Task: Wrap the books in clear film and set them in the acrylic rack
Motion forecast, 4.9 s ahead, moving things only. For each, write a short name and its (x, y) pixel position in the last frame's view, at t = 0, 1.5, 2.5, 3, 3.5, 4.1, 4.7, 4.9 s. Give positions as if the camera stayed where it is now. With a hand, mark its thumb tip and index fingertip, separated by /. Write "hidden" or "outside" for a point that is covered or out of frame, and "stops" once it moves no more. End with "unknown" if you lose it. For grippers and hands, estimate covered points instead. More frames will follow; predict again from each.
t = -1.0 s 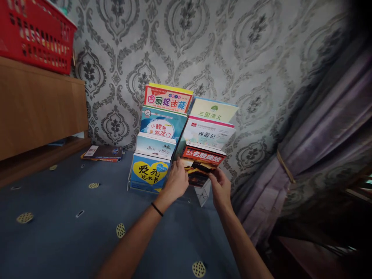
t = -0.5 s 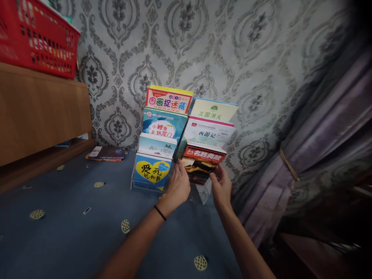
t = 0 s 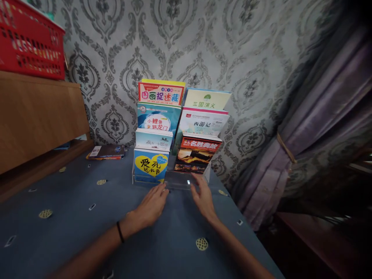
book with dark blue front and brown back: (107, 151) (109, 149) (107, 149) (107, 151) (108, 151) (108, 150) (91, 154) (97, 171)
left hand: (161, 201)/(169, 191) (111, 160)/(110, 155) (106, 158)/(105, 155) (104, 160)/(103, 158) (101, 159)/(107, 155) (103, 157)/(104, 158) (88, 157)/(90, 158) (82, 185)/(89, 180)
right hand: (191, 183)/(189, 173) (146, 211)/(139, 210) stops

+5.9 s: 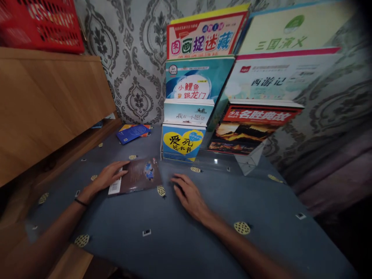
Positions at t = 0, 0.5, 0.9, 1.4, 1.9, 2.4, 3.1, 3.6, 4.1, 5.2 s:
book with dark blue front and brown back: (137, 176) (147, 208) (149, 209) (158, 216) (158, 216) (159, 215) (159, 214) (159, 214) stops
left hand: (126, 171)/(130, 162) (139, 184)/(148, 179) (143, 182)/(147, 175) (163, 180)/(170, 171) (155, 171)/(164, 165) (168, 195)/(171, 196) (141, 198)/(144, 188) (138, 197)/(140, 196) (138, 196)/(141, 193) (158, 173)/(159, 175)
right hand: (175, 186)/(168, 181) (171, 195)/(164, 190) (171, 201)/(165, 198) (179, 211)/(173, 207) (165, 190)/(158, 182) (165, 181)/(157, 176) (158, 183)/(152, 178) (128, 194)/(125, 187) (134, 194)/(131, 185) (165, 183)/(157, 177)

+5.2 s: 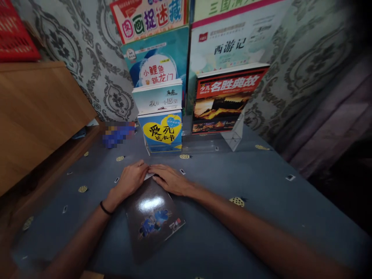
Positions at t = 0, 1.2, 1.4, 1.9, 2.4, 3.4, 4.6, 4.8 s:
book with dark blue front and brown back: (152, 213) (152, 214) (152, 214) (152, 214) (152, 213) (151, 211) (150, 210) (147, 203)
left hand: (146, 168)/(149, 171) (146, 174)/(155, 170) (146, 175)/(156, 171) (148, 177)/(158, 174) (149, 178)/(159, 177) (152, 183)/(162, 182) (154, 190)/(165, 189) (153, 186)/(163, 184)
right hand: (154, 177)/(145, 173) (165, 180)/(152, 178) (164, 180)/(152, 179) (163, 180)/(153, 180) (163, 180)/(156, 182) (172, 195)/(158, 193) (178, 232)/(162, 203) (173, 222)/(161, 202)

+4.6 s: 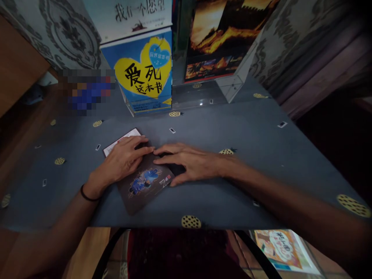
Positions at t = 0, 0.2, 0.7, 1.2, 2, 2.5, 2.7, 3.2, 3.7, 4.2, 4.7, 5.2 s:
book with dark blue front and brown back: (138, 172) (135, 166) (134, 164) (134, 162) (137, 161) (137, 160) (137, 160) (136, 162) (129, 163) (127, 163) (155, 161) (161, 167)
left hand: (141, 152)/(153, 149) (139, 148)/(150, 145) (151, 157)/(157, 151) (168, 177)/(157, 153) (165, 176)/(167, 162) (159, 177)/(171, 168) (158, 177)/(170, 168) (153, 179)/(172, 171) (133, 196)/(153, 195) (133, 200)/(134, 208) (122, 188)/(125, 190) (126, 186)/(131, 182)
right hand: (169, 186)/(151, 164) (163, 179)/(150, 163) (166, 174)/(154, 161) (165, 169)/(155, 162) (171, 156)/(160, 157) (170, 157)/(157, 158) (171, 157)/(157, 159) (170, 159)/(158, 161) (163, 164)/(152, 161) (113, 154)/(112, 146) (160, 149)/(160, 136) (117, 186)/(113, 169)

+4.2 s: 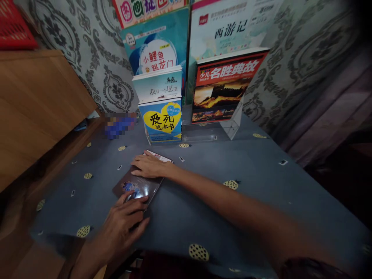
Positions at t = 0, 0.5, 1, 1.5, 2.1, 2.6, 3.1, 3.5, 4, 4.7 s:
book with dark blue front and brown back: (142, 183) (166, 184) (171, 189) (170, 189) (171, 191) (171, 191) (171, 186) (170, 186) (171, 187) (172, 193)
left hand: (145, 216)/(145, 225) (137, 204)/(138, 208) (141, 203)/(145, 200) (140, 199)/(144, 199) (140, 200)/(143, 202) (139, 199)/(143, 189) (141, 193)/(143, 191) (143, 185)/(142, 184) (146, 175)/(140, 183) (146, 180)/(146, 176)
right hand: (132, 174)/(131, 167) (171, 174)/(172, 163) (135, 200)/(132, 186) (134, 197)/(133, 181) (149, 177)/(149, 163) (156, 184)/(152, 169) (158, 219)/(152, 192) (161, 217)/(153, 194) (163, 222)/(154, 197) (159, 209)/(149, 188)

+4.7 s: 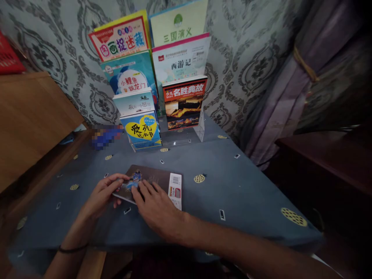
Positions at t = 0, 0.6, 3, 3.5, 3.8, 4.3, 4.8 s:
book with dark blue front and brown back: (150, 188) (156, 164) (185, 113) (185, 119) (186, 123) stops
left hand: (127, 179)/(128, 178) (137, 156)/(136, 148) (175, 122)/(173, 116) (176, 126)/(174, 121) (175, 130)/(173, 125) stops
right hand: (139, 203)/(131, 186) (162, 162)/(161, 163) (197, 109)/(195, 103) (198, 115)/(196, 110) (199, 119)/(199, 115) stops

